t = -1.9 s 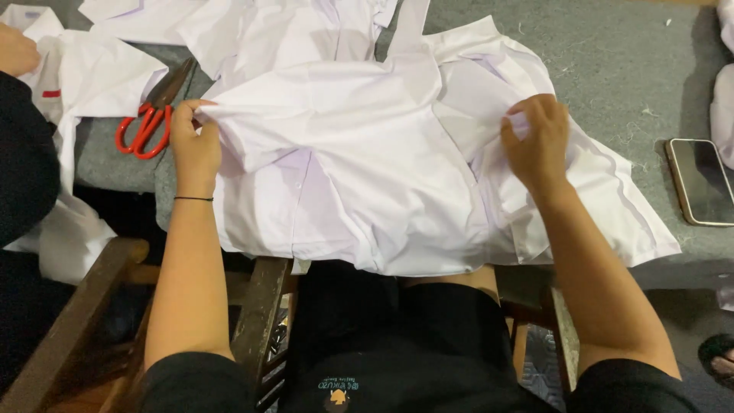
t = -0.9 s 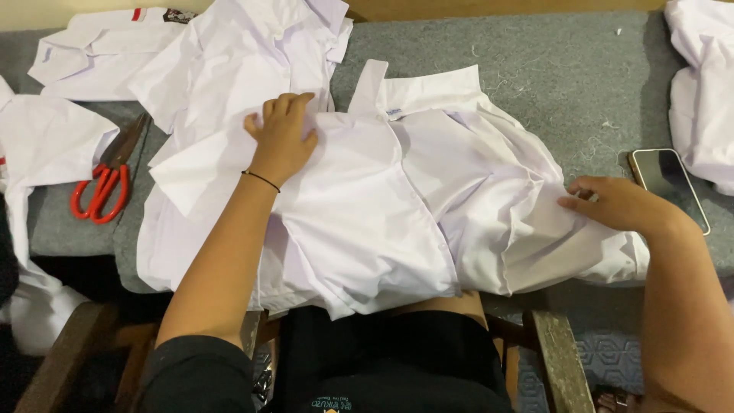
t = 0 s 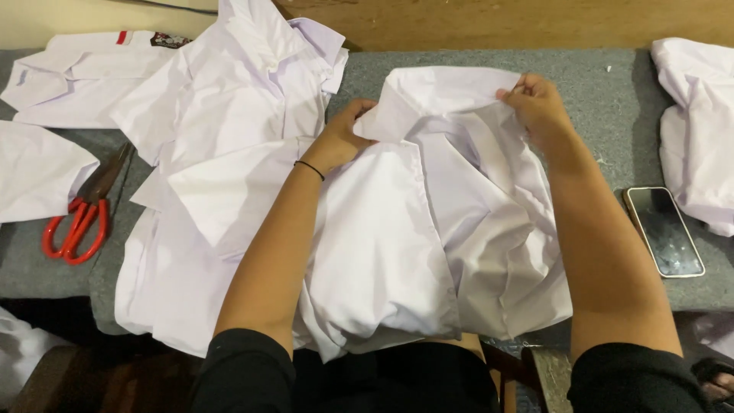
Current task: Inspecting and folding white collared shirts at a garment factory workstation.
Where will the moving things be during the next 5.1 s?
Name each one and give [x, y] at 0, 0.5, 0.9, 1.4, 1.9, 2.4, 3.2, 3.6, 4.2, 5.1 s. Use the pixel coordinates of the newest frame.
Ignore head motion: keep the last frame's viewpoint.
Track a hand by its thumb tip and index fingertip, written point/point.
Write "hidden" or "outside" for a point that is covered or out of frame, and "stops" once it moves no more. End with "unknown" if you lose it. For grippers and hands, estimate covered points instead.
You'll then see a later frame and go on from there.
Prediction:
white collared short-sleeve shirt: [413, 224] [409, 219] [396, 218] [398, 215] [397, 214] [395, 215] [393, 216] stops
left hand: [385, 145]/[379, 106] [404, 171]/[396, 105] [381, 124]/[361, 99] [358, 155]/[362, 133] [358, 161]/[370, 151] [375, 154]/[379, 144] [385, 151]/[388, 143] [390, 157]/[394, 152] [392, 147]/[389, 144] [388, 145]/[386, 144]
right hand: [502, 101]/[504, 92] [453, 87]/[461, 80] [414, 140]/[421, 129] [410, 145]/[419, 147] [420, 147]/[426, 151] [410, 152]/[420, 153] [403, 150]/[411, 144] [402, 151]/[405, 145] [401, 142]/[407, 148] [394, 146]/[401, 147]

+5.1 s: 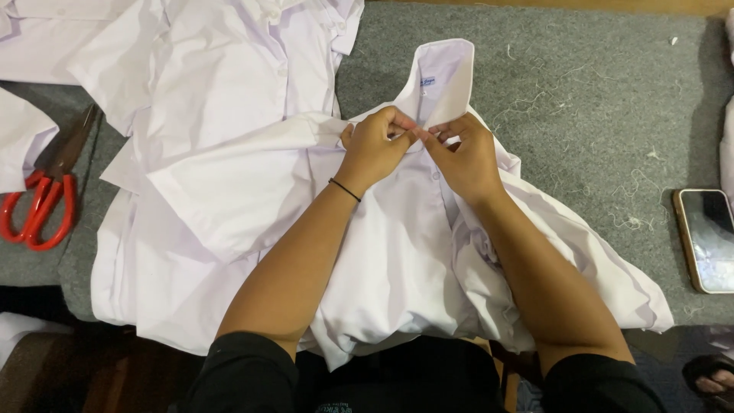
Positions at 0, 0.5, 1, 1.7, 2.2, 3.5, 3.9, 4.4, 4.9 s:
left hand: [417, 130]/[414, 128] [410, 130]/[419, 127] [419, 122]/[416, 126] [417, 147]/[450, 110] [425, 137]/[396, 136] [413, 127]/[414, 130] [413, 133]/[420, 126] stops

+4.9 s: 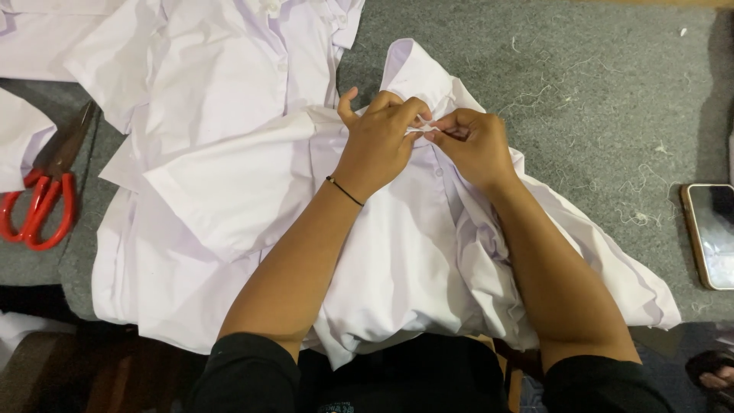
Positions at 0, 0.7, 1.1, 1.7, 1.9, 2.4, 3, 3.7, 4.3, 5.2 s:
left hand: [414, 131]/[426, 120] [419, 128]/[425, 108] [420, 125]/[425, 118] [420, 129]/[414, 125] [421, 127]/[414, 125] [421, 126]/[417, 132] [417, 136]/[420, 127] [422, 121]/[417, 134] [395, 75]/[399, 93] [427, 170]/[414, 158]
right hand: [433, 134]/[433, 127] [432, 119]/[427, 124] [433, 122]/[433, 132] [426, 134]/[424, 110] [427, 135]/[424, 104] [426, 135]/[432, 112] [427, 144]/[432, 109] [427, 134]/[440, 109] [460, 165]/[486, 147] [448, 153]/[458, 152]

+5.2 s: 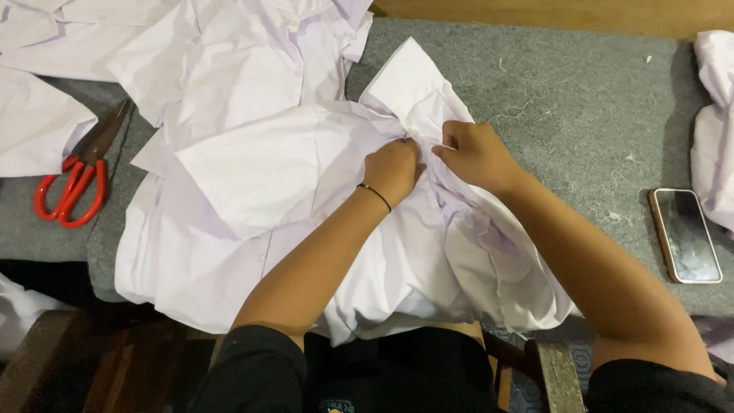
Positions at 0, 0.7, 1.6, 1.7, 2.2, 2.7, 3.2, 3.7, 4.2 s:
white collared short-sleeve shirt: [413, 212] [417, 202] [412, 200] stops
left hand: [422, 165]/[411, 156] [418, 163]/[416, 156] [420, 155]/[421, 151] [420, 154]/[420, 150] [420, 154]/[421, 148] [418, 151]/[418, 145] [418, 160]/[435, 134] [418, 151]/[421, 146] [418, 148]/[427, 151]
right hand: [440, 151]/[450, 150] [450, 125]/[453, 123] [433, 153]/[430, 151] [432, 153]/[431, 152] [425, 158]/[428, 149] [427, 155]/[430, 150] [429, 158]/[432, 149] [430, 149]/[433, 151] [432, 145]/[431, 146]

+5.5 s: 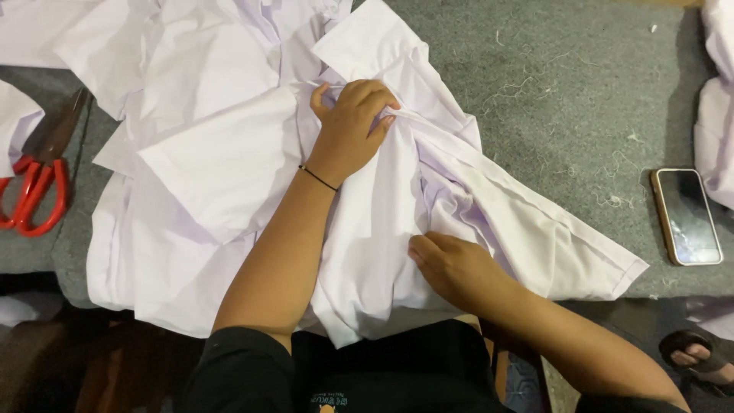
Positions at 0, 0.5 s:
white collared short-sleeve shirt: [399, 178] [393, 194]
left hand: [392, 116]/[395, 110] [323, 121]/[342, 80]
right hand: [421, 256]/[418, 252] [437, 265]/[447, 234]

